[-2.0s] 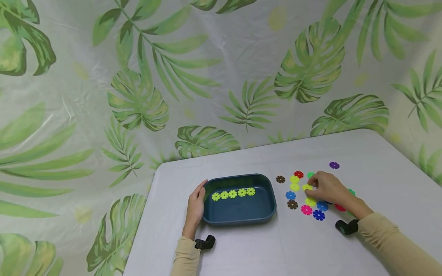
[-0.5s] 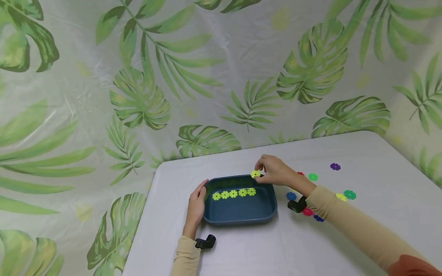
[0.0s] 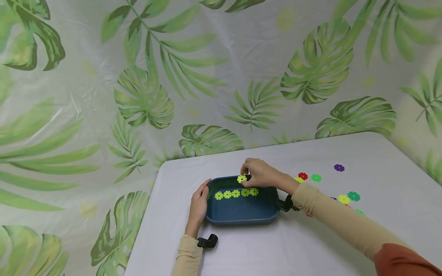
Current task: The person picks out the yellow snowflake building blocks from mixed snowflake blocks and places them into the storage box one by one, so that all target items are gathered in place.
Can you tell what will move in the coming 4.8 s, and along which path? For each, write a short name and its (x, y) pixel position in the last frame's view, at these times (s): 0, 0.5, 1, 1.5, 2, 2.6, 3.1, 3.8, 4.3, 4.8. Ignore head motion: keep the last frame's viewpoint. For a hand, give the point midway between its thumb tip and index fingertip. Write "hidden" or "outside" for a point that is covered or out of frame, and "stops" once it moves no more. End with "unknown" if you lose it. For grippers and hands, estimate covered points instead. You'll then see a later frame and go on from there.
yellow snowflake block: (242, 179) (229, 184) (223, 193) (219, 202) (220, 205) stops
right hand: (244, 180) (232, 184) (226, 194) (222, 201) (223, 204) (221, 205) (219, 201) (255, 165) (290, 167) (304, 177)

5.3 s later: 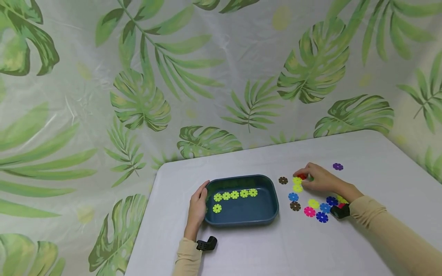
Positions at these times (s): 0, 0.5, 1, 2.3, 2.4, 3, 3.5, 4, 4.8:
yellow snowflake block: (297, 181) (299, 181) (299, 179) (261, 172) (257, 174) (239, 180) (230, 188) (226, 199) (226, 206)
right hand: (300, 179) (302, 181) (301, 180) (264, 174) (261, 175) (242, 181) (234, 188) (230, 198) (230, 205)

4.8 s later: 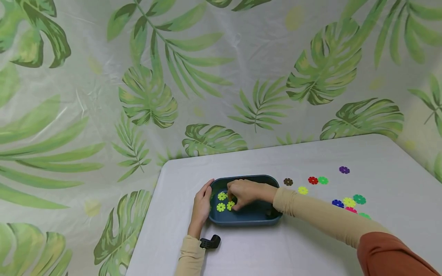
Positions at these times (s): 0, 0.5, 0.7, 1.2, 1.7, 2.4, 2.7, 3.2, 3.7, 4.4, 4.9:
yellow snowflake block: (303, 190) (303, 190) (303, 190) (303, 190) (303, 190) (303, 190) (303, 190) (303, 191) (304, 188) (287, 179) (273, 176)
right hand: (234, 204) (234, 205) (234, 205) (232, 193) (266, 169) (307, 190) (306, 191) (306, 191) (307, 188) (290, 179) (276, 178)

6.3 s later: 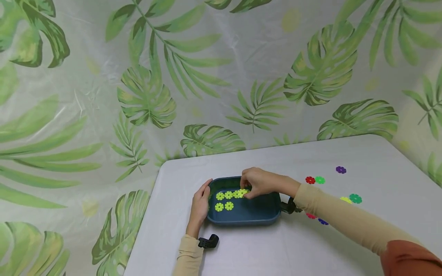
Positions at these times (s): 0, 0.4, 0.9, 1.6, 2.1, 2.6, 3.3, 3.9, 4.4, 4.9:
yellow snowflake block: (243, 192) (238, 196) (239, 202) (239, 204) stops
right hand: (245, 193) (242, 196) (242, 201) (242, 202) (241, 205) (240, 191) (305, 182) (320, 201) stops

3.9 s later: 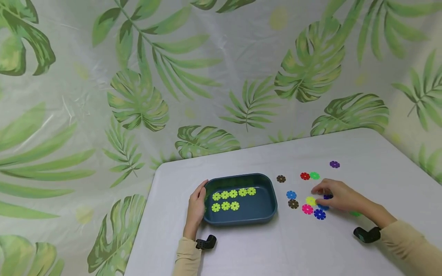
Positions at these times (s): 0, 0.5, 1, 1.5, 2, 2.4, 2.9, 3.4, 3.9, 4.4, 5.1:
yellow snowflake block: (311, 202) (311, 202) (311, 202) (311, 202) (311, 201) (311, 201) (310, 197) (312, 191) (313, 191) (313, 191) (299, 183)
right hand: (315, 197) (314, 198) (314, 196) (315, 197) (315, 201) (317, 201) (317, 196) (315, 195) (314, 193) (314, 193) (302, 185)

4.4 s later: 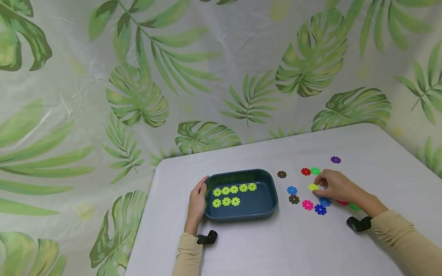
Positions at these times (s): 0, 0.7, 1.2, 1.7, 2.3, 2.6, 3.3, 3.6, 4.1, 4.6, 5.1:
yellow snowflake block: (314, 187) (300, 179) (280, 174) (260, 181) (248, 191) (246, 195) (246, 201) stops
right hand: (315, 189) (303, 181) (283, 175) (263, 182) (251, 192) (248, 195) (249, 200) (248, 200) (248, 196) (284, 179) (334, 183)

